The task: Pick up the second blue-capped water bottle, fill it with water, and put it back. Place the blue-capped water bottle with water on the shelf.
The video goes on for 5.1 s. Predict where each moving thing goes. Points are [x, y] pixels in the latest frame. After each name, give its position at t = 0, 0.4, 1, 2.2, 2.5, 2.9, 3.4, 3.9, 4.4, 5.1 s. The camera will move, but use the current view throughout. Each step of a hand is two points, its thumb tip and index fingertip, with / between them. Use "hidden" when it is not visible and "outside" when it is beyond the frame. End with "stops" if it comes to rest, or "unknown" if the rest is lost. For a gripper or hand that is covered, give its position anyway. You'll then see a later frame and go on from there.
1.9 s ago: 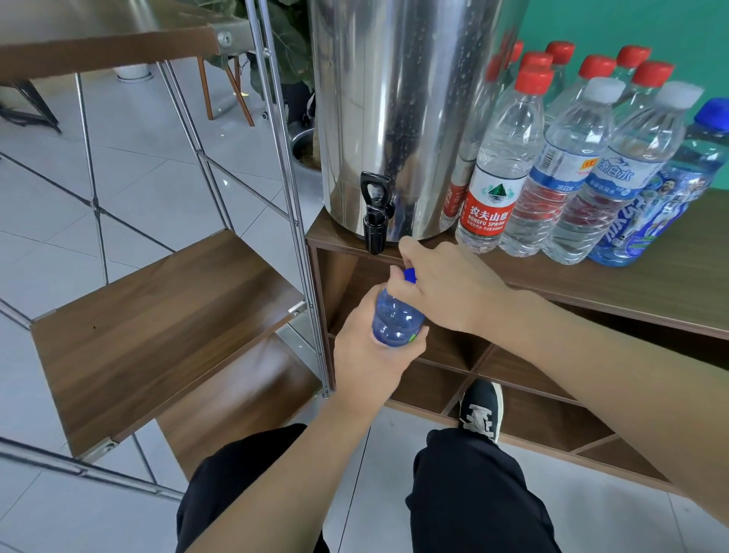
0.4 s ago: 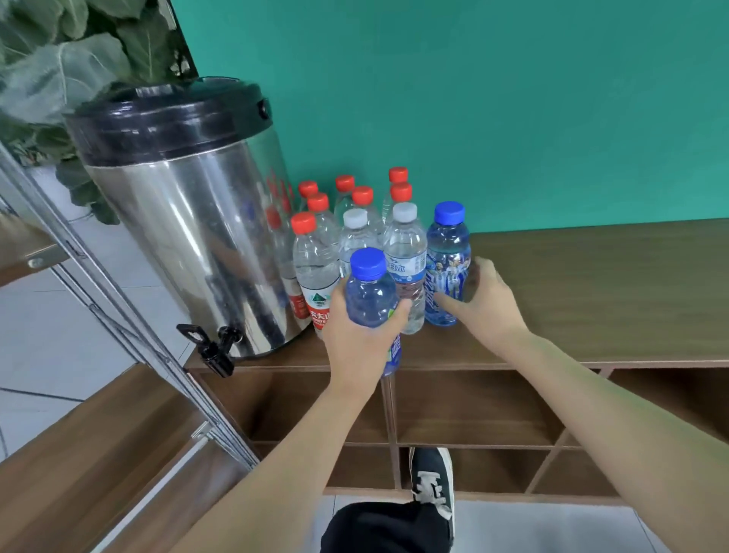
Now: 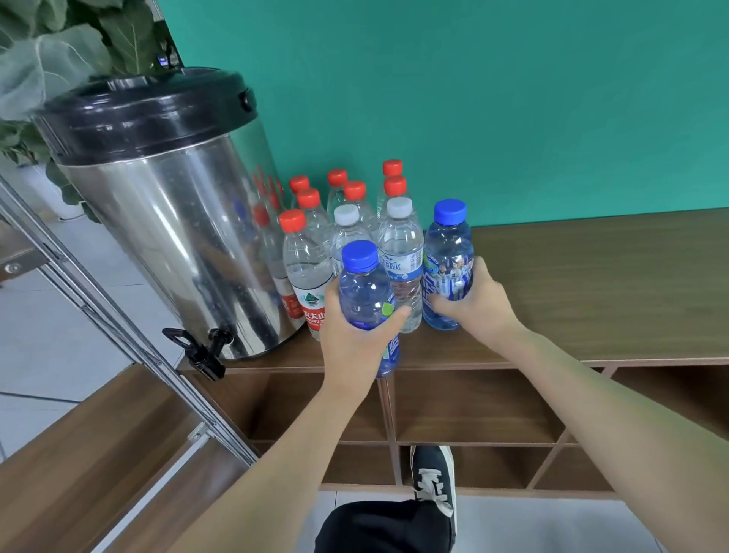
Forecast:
blue-capped bottle with blue label: [369, 306] [372, 307] [254, 342] outside outside outside outside outside outside hidden
blue-capped bottle with blue picture label: [448, 266] [454, 288] [438, 287] outside outside outside outside outside outside outside
left hand: [406, 311]/[357, 278] [405, 320]/[363, 289] [356, 326]/[309, 299] outside outside outside outside outside outside outside
right hand: [430, 301]/[455, 278] [425, 314]/[457, 279] [398, 314]/[437, 270] outside outside outside outside outside outside outside

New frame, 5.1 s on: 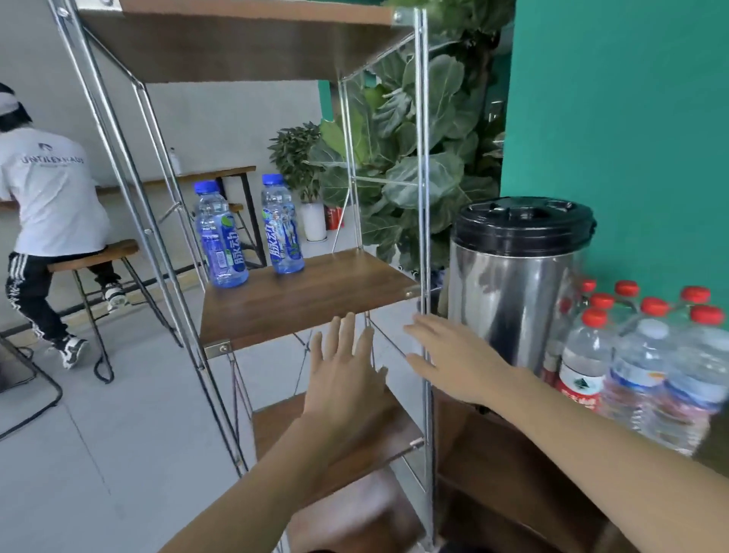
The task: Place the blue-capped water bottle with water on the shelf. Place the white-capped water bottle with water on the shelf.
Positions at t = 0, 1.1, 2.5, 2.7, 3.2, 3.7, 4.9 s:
white-capped bottle with blue and orange label: [636, 376] [636, 376] [636, 376] [695, 411] [683, 433] [689, 426] [438, 278]
white-capped bottle with blue label: [691, 393] outside outside outside outside outside [565, 283]
left hand: [382, 364]/[367, 324] [673, 473]/[663, 440] [657, 468]/[641, 436] [635, 471]/[625, 437] [614, 469]/[602, 431] outside/[701, 443] [465, 323]/[449, 305]
right hand: [407, 346]/[404, 319] [724, 454]/outside [680, 450]/outside [665, 441]/[708, 425] [657, 471]/[692, 447] outside [509, 306]/[522, 294]

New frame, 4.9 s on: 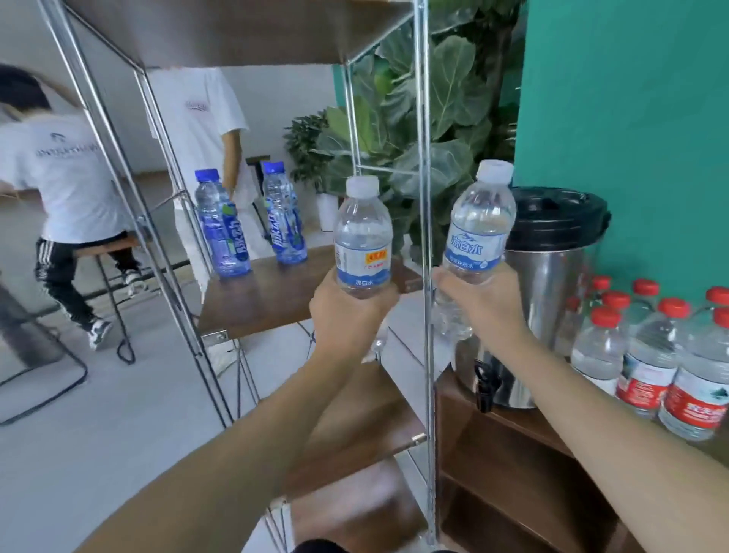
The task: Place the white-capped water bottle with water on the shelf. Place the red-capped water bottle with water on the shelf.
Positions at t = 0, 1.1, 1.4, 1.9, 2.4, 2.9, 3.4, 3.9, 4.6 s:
white-capped bottle with blue and orange label: [363, 251] [212, 232] [205, 232] [192, 228] [185, 229] [187, 231] [205, 233] stops
white-capped bottle with blue label: [475, 249] [295, 214] [296, 214] [309, 198] [307, 196] [308, 197] [339, 219] stops
red-capped water bottle: [597, 359] [597, 359] [597, 359] [597, 359] [597, 359] [597, 359] [597, 359] [597, 359] [562, 350]
left hand: [392, 294]/[376, 277] [243, 267]/[207, 250] [236, 273]/[200, 252] [222, 263]/[187, 244] [213, 266]/[173, 252] [214, 267]/[175, 253] [256, 286]/[232, 304] [371, 369]/[347, 340] [521, 426]/[517, 388]
right hand: [433, 275]/[445, 263] [279, 263]/[296, 239] [289, 266]/[304, 241] [302, 241]/[317, 217] [298, 236]/[313, 217] [303, 235]/[314, 220] [292, 266]/[299, 261] [417, 373]/[414, 350] [534, 382]/[562, 359]

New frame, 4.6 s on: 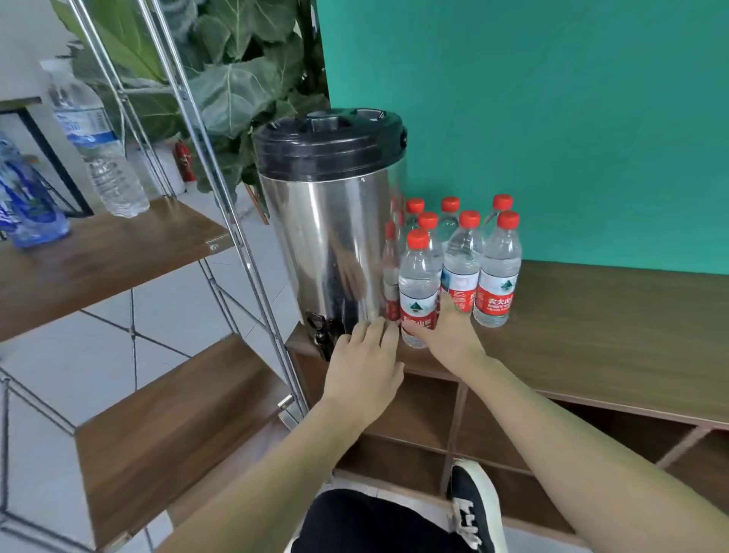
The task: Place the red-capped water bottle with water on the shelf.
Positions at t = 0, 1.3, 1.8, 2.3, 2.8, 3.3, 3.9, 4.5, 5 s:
red-capped water bottle: [418, 290] [431, 301] [440, 307] [369, 292] outside outside outside outside outside
red-capped water bottle: [499, 270] [496, 270] [504, 298] [468, 272] [101, 145] [41, 146] [54, 142] [72, 137] [37, 132]
left hand: [394, 370]/[388, 334] [455, 318]/[415, 294] [461, 327]/[433, 301] [408, 306]/[373, 273] [68, 206]/[13, 171] [41, 207]/outside [68, 238]/outside [66, 229]/outside [91, 257]/[48, 274]
right hand: [403, 324]/[426, 296] [478, 299]/[502, 273] [475, 325]/[487, 298] [428, 292]/[441, 268] [122, 197]/[140, 160] [66, 198]/[90, 160] [108, 231]/[129, 187] [124, 213]/[141, 184] [139, 243]/[159, 243]

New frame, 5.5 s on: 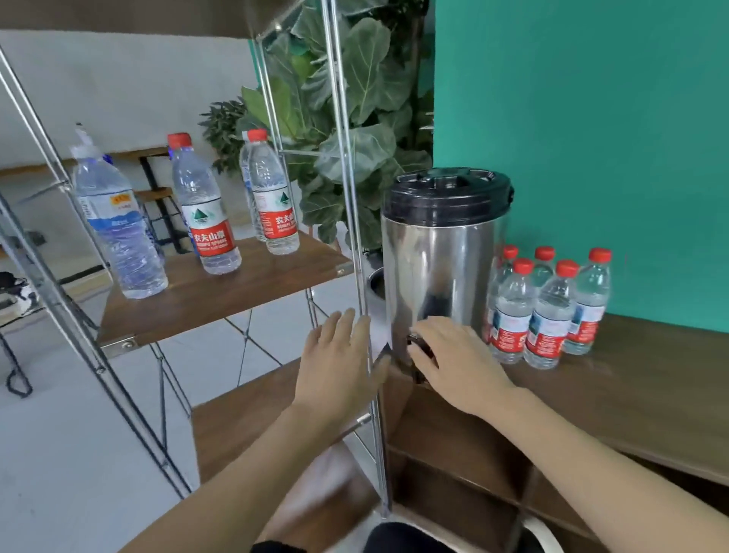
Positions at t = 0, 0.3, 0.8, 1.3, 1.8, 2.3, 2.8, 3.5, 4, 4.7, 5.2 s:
red-capped water bottle: [551, 316] [551, 316] [578, 326] [557, 359] [543, 363] [552, 365] [540, 371] [296, 266] [175, 245] [164, 243] [158, 239]
red-capped water bottle: [587, 302] [587, 302] [587, 302] [587, 302] [587, 302] [647, 307] [655, 357] [413, 257] [263, 226] [248, 223] [246, 218]
left hand: [384, 359]/[361, 327] [492, 397]/[488, 359] [530, 398]/[534, 366] [506, 389]/[522, 356] [561, 405]/[537, 350] [598, 383]/[565, 348] [580, 388]/[552, 359] [332, 292]/[308, 262] [207, 255]/[176, 234] [212, 289]/[138, 253] [204, 285]/[134, 253]
right hand: [413, 344]/[411, 326] [548, 378]/[552, 364] [565, 354]/[587, 339] [548, 390]/[570, 366] [609, 390]/[623, 367] [601, 335]/[631, 321] [600, 375]/[618, 357] [385, 280]/[406, 256] [240, 247]/[254, 221] [250, 292]/[252, 248] [250, 284]/[254, 249]

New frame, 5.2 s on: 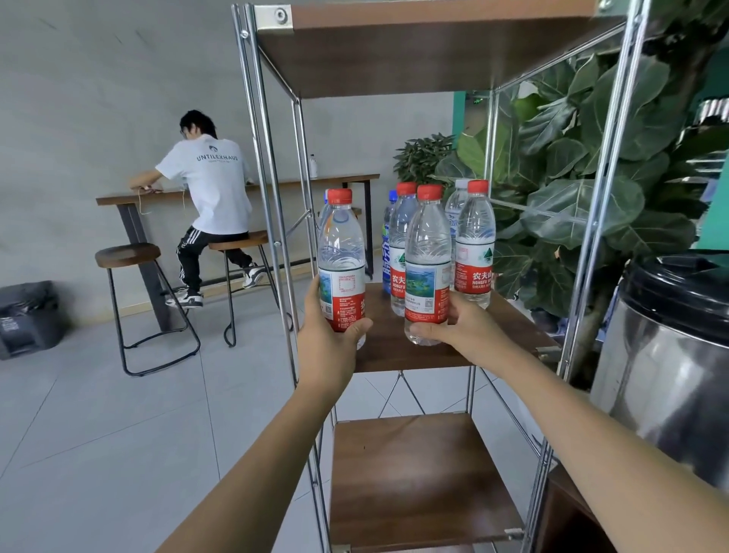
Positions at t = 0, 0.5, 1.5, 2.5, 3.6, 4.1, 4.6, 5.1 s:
red-capped water bottle: [342, 270] [344, 268] [393, 307] stops
red-capped water bottle: [427, 266] [426, 265] [452, 258] stops
red-capped water bottle: outside outside outside outside outside outside outside [421, 516]
left hand: [368, 321]/[318, 277] [370, 320]/[321, 277] outside/[639, 501] outside outside outside outside [447, 533]/[421, 504]
right hand: [411, 331]/[419, 292] [408, 331]/[422, 296] outside outside outside outside outside outside/[518, 532]

